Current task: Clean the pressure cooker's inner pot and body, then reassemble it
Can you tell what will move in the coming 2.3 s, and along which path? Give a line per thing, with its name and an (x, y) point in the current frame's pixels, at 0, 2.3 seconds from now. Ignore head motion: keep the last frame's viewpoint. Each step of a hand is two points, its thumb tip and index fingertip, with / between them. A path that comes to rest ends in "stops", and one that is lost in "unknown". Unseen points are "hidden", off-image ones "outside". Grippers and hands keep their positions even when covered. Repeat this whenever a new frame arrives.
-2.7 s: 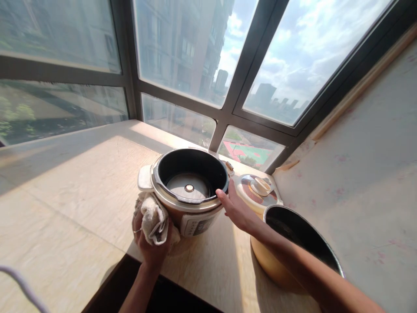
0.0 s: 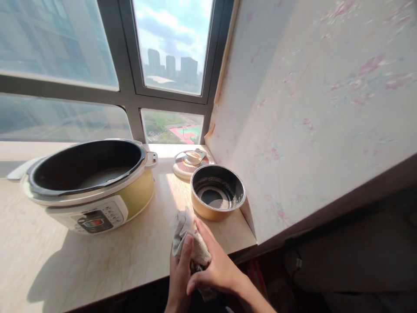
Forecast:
black-lined inner pot: (217, 193) (190, 165)
white cleaning cloth: (190, 241) (229, 215)
left hand: (188, 234)/(190, 224) (131, 192)/(137, 171)

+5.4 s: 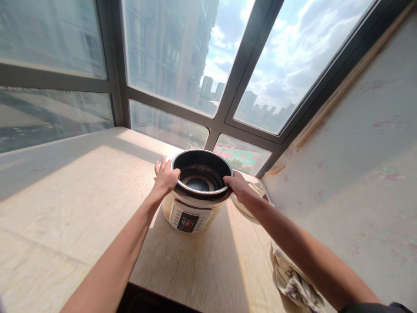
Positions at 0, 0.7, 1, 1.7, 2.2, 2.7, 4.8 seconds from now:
pressure cooker body: (194, 209) (194, 209) (194, 209) (197, 216) (201, 227) (199, 226) (196, 225)
black-lined inner pot: (201, 174) (199, 175) (199, 177) (199, 189) stops
left hand: (178, 173)/(173, 161) (177, 172)/(173, 161) (177, 170)/(176, 162) (165, 167)/(165, 164) (163, 175)/(161, 170) (164, 177)/(161, 170) (160, 190)/(164, 175)
right hand: (224, 181)/(223, 176) (224, 183)/(223, 168) (222, 181)/(225, 164) (235, 182)/(230, 189) (243, 192)/(240, 191) (325, 234)/(308, 224) (248, 186)/(251, 185)

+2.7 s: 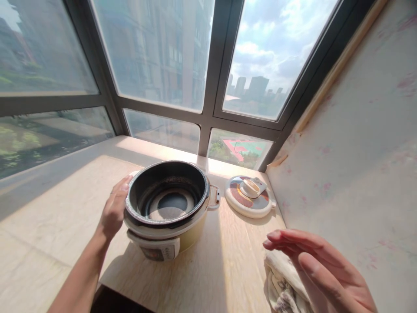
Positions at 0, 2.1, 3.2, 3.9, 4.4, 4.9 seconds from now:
pressure cooker lid: (249, 195) (246, 195) (194, 176) (166, 185) (164, 189) (164, 191)
left hand: (125, 184)/(132, 176) (122, 198)/(131, 182) (118, 200)/(134, 183) (115, 196)/(128, 175) (111, 197)/(128, 174) (111, 196)/(128, 174)
right hand: (297, 249)/(280, 233) (243, 182)/(249, 181) (193, 145)/(202, 148) (159, 159)/(175, 153) (157, 162)/(171, 157) (157, 167)/(173, 161)

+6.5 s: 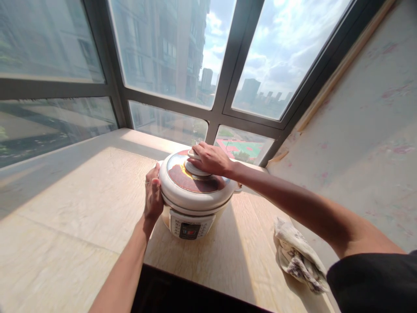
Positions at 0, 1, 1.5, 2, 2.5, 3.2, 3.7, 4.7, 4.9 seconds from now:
pressure cooker body: (192, 219) (197, 217) (201, 215) stops
right hand: (188, 160)/(194, 154) (212, 168)/(211, 151) (261, 205)/(254, 202) (258, 228)/(251, 228) (247, 236)/(243, 225) (243, 239)/(241, 225) (243, 239)/(240, 226) (245, 238)/(243, 226) (246, 238)/(243, 226)

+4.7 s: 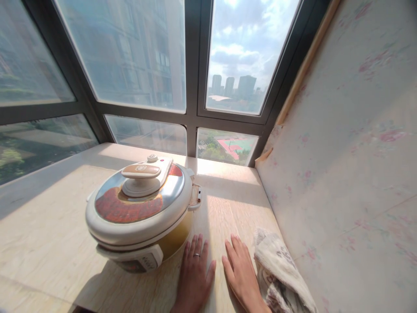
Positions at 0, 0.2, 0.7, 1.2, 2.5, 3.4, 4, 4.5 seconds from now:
pressure cooker lid: (139, 197) (139, 197) (139, 197) (139, 197) (139, 197) (139, 197) (146, 196) (148, 197)
left hand: (208, 259)/(208, 242) (208, 260)/(208, 242) (208, 260)/(208, 242) (208, 260)/(208, 243) (209, 257)/(206, 241) (90, 308)/(101, 289) (90, 193)/(91, 192) (101, 193)/(110, 197)
right hand: (225, 257)/(224, 242) (225, 257)/(225, 242) (225, 257)/(225, 242) (224, 258)/(224, 242) (223, 253)/(224, 238) (232, 245)/(230, 235) (195, 179)/(197, 179) (193, 186)/(189, 181)

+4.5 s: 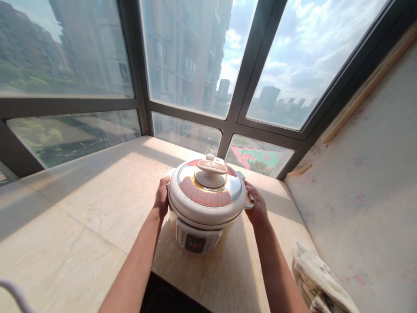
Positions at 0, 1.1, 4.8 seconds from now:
left hand: (172, 177)/(174, 182) (174, 176)/(178, 176) (161, 191)/(165, 197)

